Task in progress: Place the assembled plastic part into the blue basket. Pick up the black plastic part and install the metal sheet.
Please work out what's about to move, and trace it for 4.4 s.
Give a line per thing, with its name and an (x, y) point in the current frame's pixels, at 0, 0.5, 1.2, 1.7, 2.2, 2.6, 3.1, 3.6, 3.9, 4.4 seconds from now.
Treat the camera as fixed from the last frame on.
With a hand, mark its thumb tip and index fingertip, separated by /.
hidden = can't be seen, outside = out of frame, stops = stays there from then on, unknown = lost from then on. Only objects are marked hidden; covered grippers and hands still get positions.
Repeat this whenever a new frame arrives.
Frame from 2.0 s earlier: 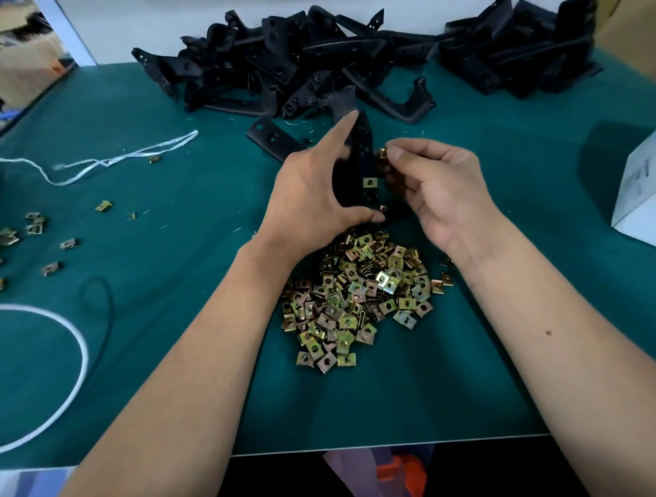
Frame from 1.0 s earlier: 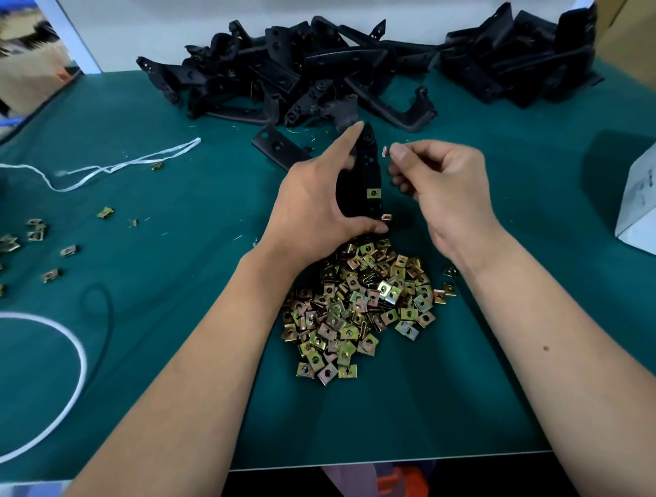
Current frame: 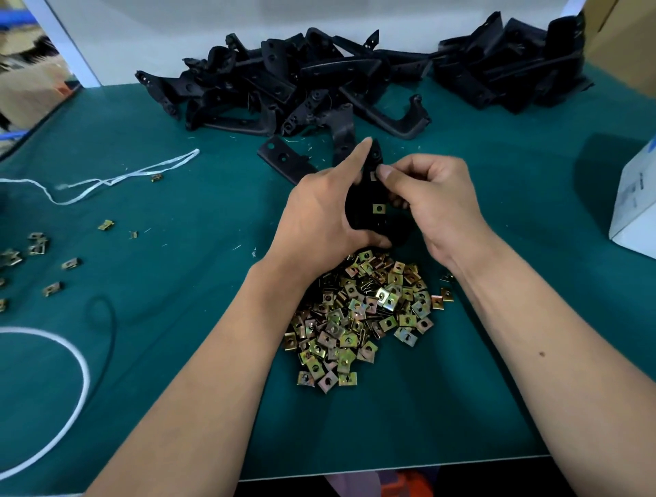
black plastic bracket: (365, 197) (332, 142) outside outside hidden hidden hidden hidden hidden hidden
black plastic bracket: (339, 123) (339, 123) (339, 123) (339, 123) (339, 123) (339, 123) (315, 149) (254, 121) (298, 179) (322, 190)
brass metal clip: hidden hidden hidden hidden hidden hidden hidden (319, 232) (329, 205) (343, 187)
left hand: (390, 244)/(361, 139) (412, 227)/(409, 120) outside outside outside (360, 155)/(356, 141) (304, 80)/(275, 122) (228, 92)/(233, 119) (311, 176)/(289, 164) (342, 217)/(321, 168)
right hand: (377, 170)/(377, 183) (412, 179)/(423, 176) outside outside outside (368, 179)/(363, 148) (318, 184)/(313, 168) (320, 232)/(326, 229) (339, 202)/(337, 208) (347, 191)/(342, 182)

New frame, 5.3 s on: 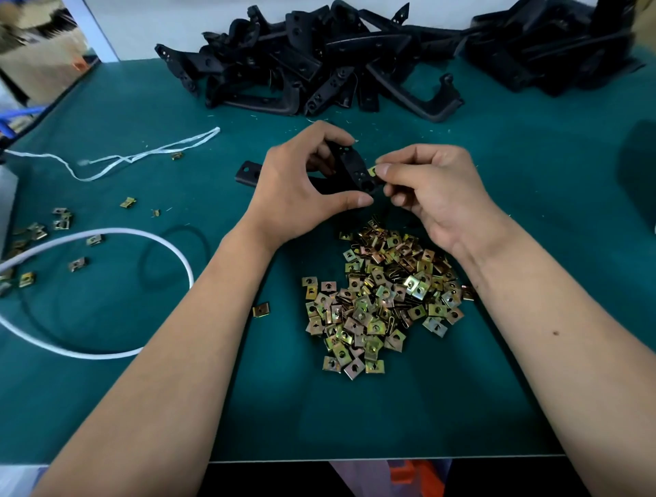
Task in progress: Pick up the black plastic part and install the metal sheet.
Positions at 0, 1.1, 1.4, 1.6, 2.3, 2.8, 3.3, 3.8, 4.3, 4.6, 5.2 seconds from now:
black plastic bracket: (346, 174) (347, 176) (349, 176) (349, 175) (352, 172) (352, 171) (360, 173) (357, 174) (292, 153) (295, 154) (300, 156)
brass metal clip: (373, 171) (372, 171) (373, 172) (373, 173) (371, 170) (367, 171) (369, 174) (366, 178) (301, 157) (305, 161) (311, 161)
brass metal clip: (260, 309) (260, 309) (260, 309) (260, 309) (260, 309) (260, 309) (260, 309) (260, 309) (260, 309) (265, 301) (328, 217)
left hand: (370, 198)/(346, 148) (371, 198)/(347, 149) (376, 199)/(352, 148) (378, 199)/(352, 148) (379, 194)/(353, 144) (379, 192)/(352, 144) (377, 201)/(358, 149) (384, 208)/(364, 153) (314, 182)/(254, 96) (321, 190)/(277, 104) (325, 190)/(282, 102)
right hand: (376, 177)/(377, 169) (375, 175)/(377, 170) (376, 176)/(379, 171) (376, 177)/(379, 170) (377, 161)/(372, 176) (374, 169)/(368, 181) (372, 165)/(377, 182) (369, 164)/(372, 189) (249, 315)/(244, 296) (256, 303)/(264, 295) (275, 246)/(282, 249)

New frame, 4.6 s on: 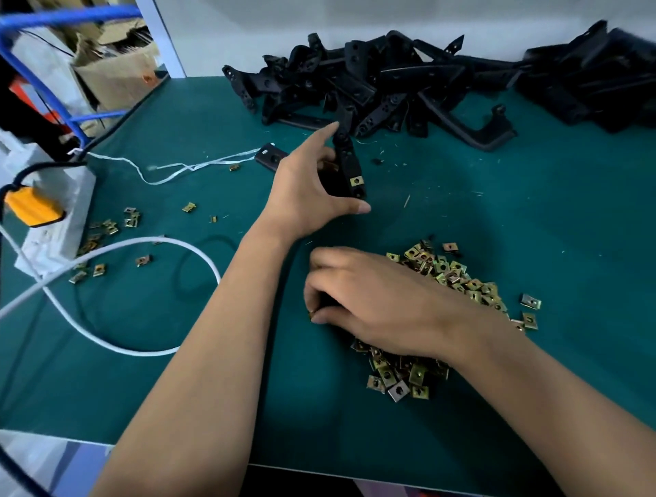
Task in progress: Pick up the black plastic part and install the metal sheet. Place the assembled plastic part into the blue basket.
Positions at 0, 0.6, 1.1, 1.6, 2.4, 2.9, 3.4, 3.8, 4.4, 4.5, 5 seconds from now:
black plastic bracket: (343, 172) (350, 175) (392, 188) (404, 194) (410, 195) (411, 198) (407, 192) (492, 167) outside outside outside
brass metal clip: (357, 181) (363, 181) (405, 202) (417, 209) (422, 211) (425, 213) (423, 205) hidden hidden hidden hidden
brass metal clip: (313, 313) (378, 238) (426, 182) (430, 174) (434, 178) (425, 179) (420, 174) (502, 151) hidden hidden hidden
left hand: (371, 210)/(335, 127) (375, 210)/(341, 125) (413, 234)/(394, 135) (423, 242)/(409, 137) (428, 245)/(415, 137) (427, 245)/(419, 136) (434, 237)/(404, 137) (485, 198)/(495, 95) outside unknown
right hand: (305, 313)/(313, 307) (327, 261)/(332, 264) (431, 189)/(427, 177) (435, 179)/(438, 170) (436, 187)/(453, 173) (430, 186)/(445, 174) (454, 174)/(437, 180) (488, 192)/(496, 202) outside outside outside

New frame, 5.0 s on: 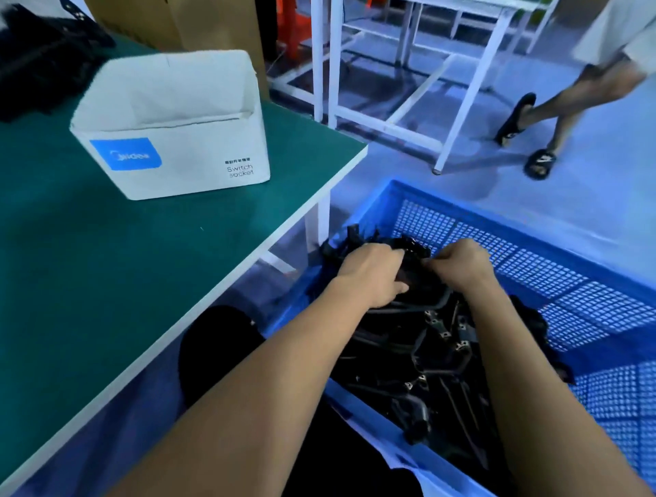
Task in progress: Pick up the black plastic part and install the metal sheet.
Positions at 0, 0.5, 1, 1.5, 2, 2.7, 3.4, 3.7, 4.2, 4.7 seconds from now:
left hand: (407, 284)/(398, 249) (352, 182)/(374, 156) outside outside outside outside outside outside outside outside
right hand: (422, 258)/(434, 270) (391, 175)/(396, 178) outside outside outside outside outside outside outside outside

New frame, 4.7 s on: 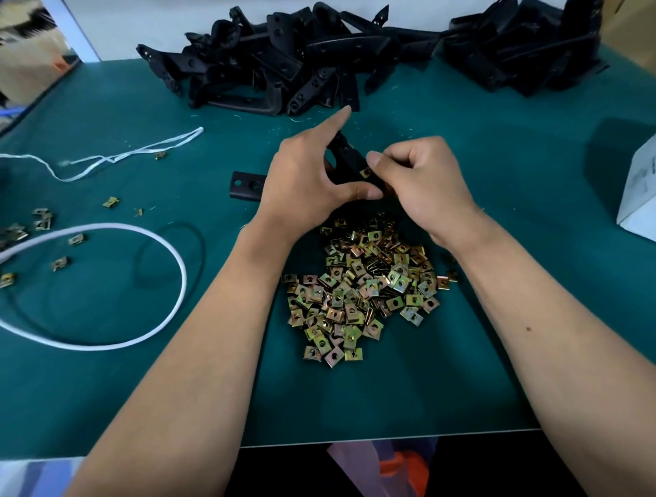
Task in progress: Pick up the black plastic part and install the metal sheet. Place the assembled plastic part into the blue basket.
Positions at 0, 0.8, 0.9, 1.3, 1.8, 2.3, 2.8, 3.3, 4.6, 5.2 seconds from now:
black plastic bracket: (344, 168) (311, 155) (319, 157) (335, 164) (350, 169) (363, 172) (371, 176) (374, 176) (348, 166) (362, 165)
brass metal clip: (366, 172) (331, 155) (339, 158) (352, 166) (366, 174) (380, 180) (389, 184) (393, 184) (368, 165) hidden
brass metal clip: hidden (357, 196) (370, 183) (378, 176) (382, 176) (383, 147) (387, 152) (387, 150) (348, 142) (368, 145)
left hand: (384, 193)/(343, 109) (347, 170)/(289, 117) (355, 173)/(299, 115) (370, 185)/(319, 121) (382, 200)/(339, 127) (394, 207)/(356, 122) (401, 210)/(365, 122) (406, 211)/(367, 122) (389, 181)/(321, 108) (374, 181)/(339, 101)
right hand: (370, 152)/(381, 188) (353, 188)/(351, 188) (368, 171)/(364, 174) (379, 164)/(375, 168) (382, 159)/(376, 166) (386, 139)/(383, 150) (387, 143)/(390, 152) (389, 139)/(392, 150) (380, 151)/(372, 175) (369, 170)/(385, 175)

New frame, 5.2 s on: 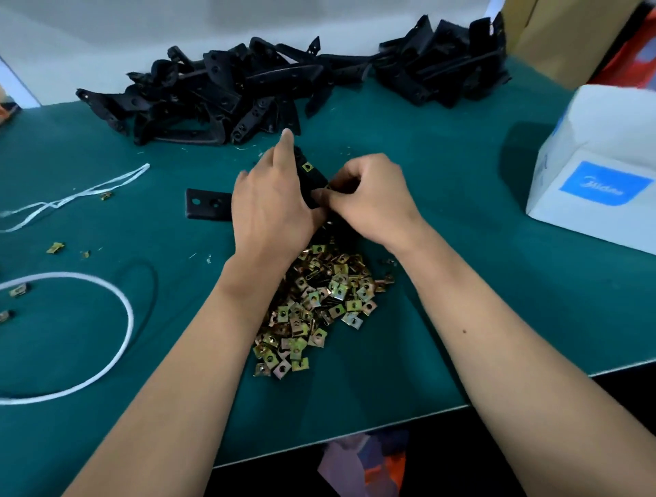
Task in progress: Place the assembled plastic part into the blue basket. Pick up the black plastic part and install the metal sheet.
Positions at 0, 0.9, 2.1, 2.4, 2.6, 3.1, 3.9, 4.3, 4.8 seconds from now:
black plastic bracket: (308, 184) outside hidden hidden hidden hidden hidden hidden hidden
black plastic bracket: hidden hidden hidden hidden hidden (234, 124) (214, 160) (224, 163) (245, 166)
brass metal clip: hidden hidden hidden hidden (314, 216) (314, 216) (309, 213) (306, 187) (310, 171)
left hand: (317, 199)/(275, 130) outside outside (349, 177)/(358, 156) (258, 168)/(262, 153) (227, 146)/(213, 131) (248, 172)/(248, 174) (260, 168)/(263, 163) (284, 178)/(285, 165)
right hand: (311, 189)/(327, 193) outside outside (370, 175)/(369, 168) (292, 162)/(290, 134) (258, 144)/(253, 108) (307, 213)/(307, 198) (306, 193)/(298, 181) (311, 173)/(307, 162)

